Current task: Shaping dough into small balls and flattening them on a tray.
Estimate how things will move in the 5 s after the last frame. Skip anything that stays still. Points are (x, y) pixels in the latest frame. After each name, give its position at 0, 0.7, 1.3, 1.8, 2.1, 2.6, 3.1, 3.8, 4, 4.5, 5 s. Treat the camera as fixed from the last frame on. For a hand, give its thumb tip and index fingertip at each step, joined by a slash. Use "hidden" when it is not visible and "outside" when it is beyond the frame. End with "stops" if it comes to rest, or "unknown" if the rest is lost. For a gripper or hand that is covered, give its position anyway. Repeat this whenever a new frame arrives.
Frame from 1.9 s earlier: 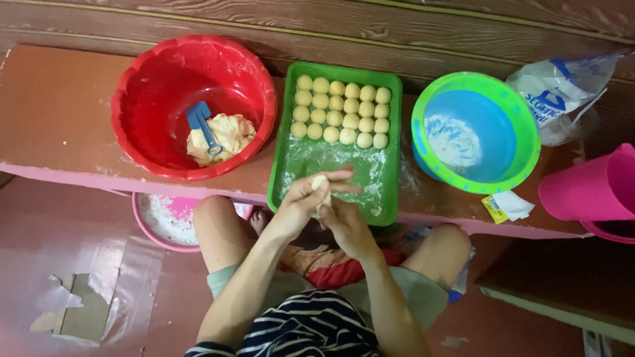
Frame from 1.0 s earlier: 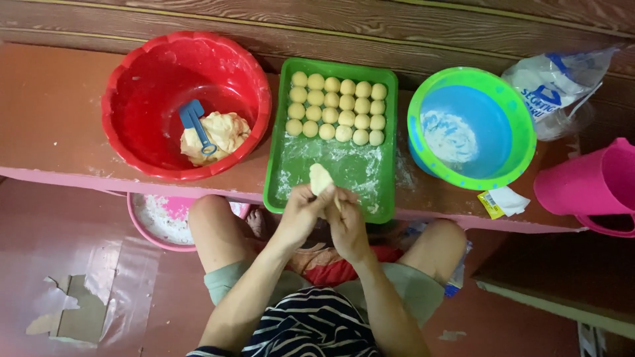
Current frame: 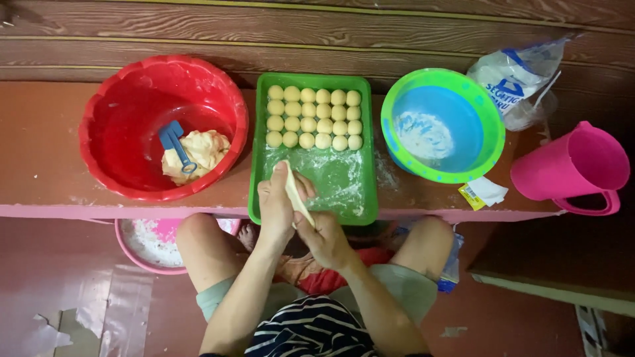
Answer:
left hand: (281, 164)/(310, 197) (285, 162)/(311, 187) (271, 159)/(293, 163) (269, 160)/(292, 160) (288, 168)/(315, 170) (295, 179)/(322, 177) (301, 177)/(324, 207) (295, 162)/(316, 182) (301, 177)/(316, 201) (297, 182)/(321, 198) (285, 176)/(310, 175)
right hand: (294, 212)/(305, 244) (304, 208)/(307, 241) (300, 212)/(300, 215) (304, 234)/(295, 223) (294, 233)/(286, 231) (310, 192)/(322, 186) (302, 203)/(300, 218) (294, 202)/(302, 232) (297, 198)/(295, 215) (298, 199)/(297, 220) (306, 214)/(302, 209)

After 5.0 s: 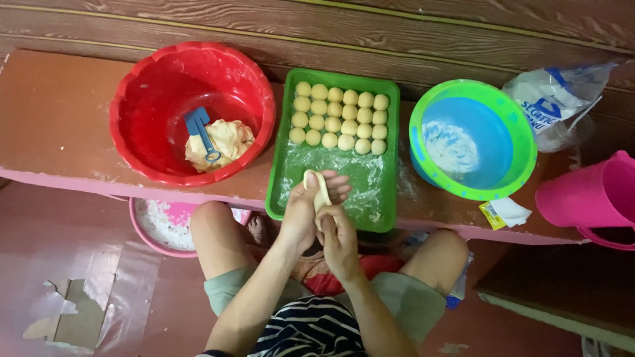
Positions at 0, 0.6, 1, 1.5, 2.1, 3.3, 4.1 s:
small piece of yellow dough: (320, 192) (328, 198) (305, 197) (296, 203) hidden (334, 231) (332, 234)
left hand: (312, 174)/(336, 176) (321, 186)/(339, 173) (306, 188)/(317, 181) (279, 175)/(294, 211) (293, 193)/(313, 144) (303, 202)/(322, 144) (298, 193)/(319, 144)
right hand: (327, 214)/(324, 209) (323, 208)/(338, 194) (347, 200)/(345, 202) (333, 213)/(329, 212) (316, 229)/(336, 180) (369, 196)/(379, 138) (368, 230)/(374, 172)

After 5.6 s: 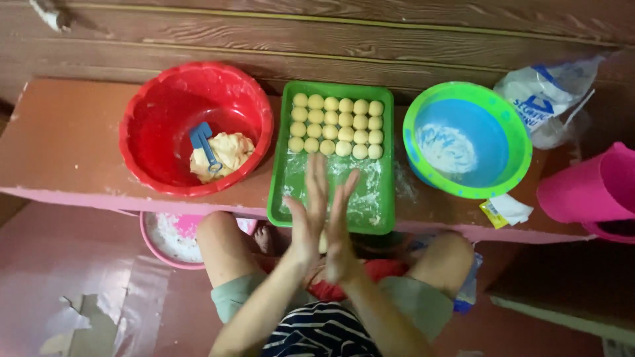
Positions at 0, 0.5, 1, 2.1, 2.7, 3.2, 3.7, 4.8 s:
small piece of yellow dough: (323, 242) (323, 247) (322, 254) hidden hidden hidden (309, 253) (312, 236)
left hand: (304, 206)/(320, 162) (301, 223)/(326, 175) (285, 236)/(321, 186) (251, 212)/(300, 175) (238, 217)/(289, 173) (263, 236)/(307, 185) (252, 197)/(301, 158) (283, 209)/(311, 145)
right hand: (347, 247)/(343, 184) (339, 199)/(331, 169) (327, 244)/(341, 182) (291, 258)/(293, 196) (282, 283)/(290, 226) (321, 255)/(327, 188) (319, 259)/(335, 199) (321, 242)/(334, 189)

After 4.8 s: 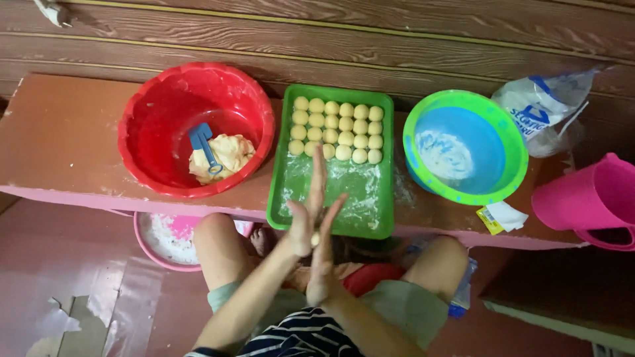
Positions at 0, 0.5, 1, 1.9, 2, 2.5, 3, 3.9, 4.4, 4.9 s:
small piece of yellow dough: (316, 239) (332, 234) (329, 232) (322, 201) (319, 200) (319, 210) (318, 198) (298, 206) (273, 179) (321, 212)
left hand: (288, 212)/(316, 149) (280, 194)/(314, 146) (306, 240)/(341, 195) (321, 195)/(337, 217) (322, 191)/(336, 217) (317, 177)/(337, 195) (320, 183)/(340, 199) (272, 165)/(300, 168) (257, 157)/(281, 155) (299, 196)/(333, 193)
right hand: (324, 245)/(337, 193) (352, 190)/(350, 155) (353, 192)/(372, 155) (317, 210)/(309, 205) (318, 211)/(308, 210) (319, 204)/(312, 226) (320, 209)/(314, 227) (304, 235)/(299, 231) (311, 257)/(302, 257) (328, 218)/(321, 210)

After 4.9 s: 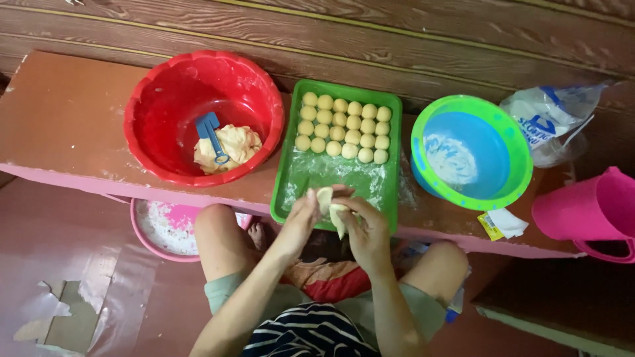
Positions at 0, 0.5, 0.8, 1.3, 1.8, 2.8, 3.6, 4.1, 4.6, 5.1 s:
small piece of yellow dough: (331, 207) (331, 204) (318, 200) (348, 215) (335, 214) (340, 246) hidden hidden hidden hidden
left hand: (311, 190)/(343, 189) (325, 190)/(348, 204) (317, 182)/(336, 186) (355, 265)/(357, 208) (312, 206)/(328, 185) (314, 227)/(330, 172) (309, 189)/(307, 215) (330, 195)/(311, 210) stops
right hand: (339, 213)/(332, 205) (324, 207)/(320, 205) (320, 210)/(318, 233) (361, 203)/(336, 200) (329, 210)/(322, 224) (352, 221)/(372, 173) (543, 142)/(538, 139) (565, 116)/(567, 115) (555, 111)/(547, 114) (563, 107)/(560, 107)

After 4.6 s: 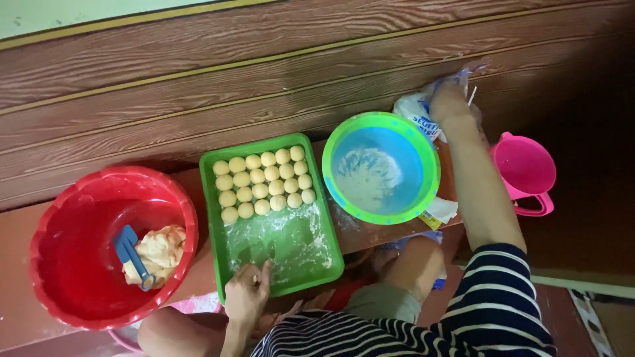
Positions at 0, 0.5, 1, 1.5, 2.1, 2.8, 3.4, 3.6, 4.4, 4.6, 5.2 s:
small piece of yellow dough: hidden hidden hidden (240, 285) (236, 283) hidden hidden hidden hidden (234, 284) (232, 267)
left hand: (268, 266)/(259, 286) (267, 264)/(260, 284) (267, 265)/(263, 283) (251, 267)/(244, 290) (245, 265)/(242, 284) (241, 272)/(238, 292) (222, 282)/(237, 290) (227, 276)/(236, 290) (238, 267)/(237, 286) (240, 266)/(238, 283) (237, 266)/(232, 259)
right hand: (438, 99)/(434, 101) (443, 94)/(441, 93) (444, 90)/(446, 88) (439, 99)/(441, 85) (284, 239)/(276, 237) (262, 284)/(265, 263) (244, 298)/(254, 288) (251, 282)/(251, 267) (235, 288)/(244, 275) (276, 270)/(276, 259) (276, 239)/(271, 235)

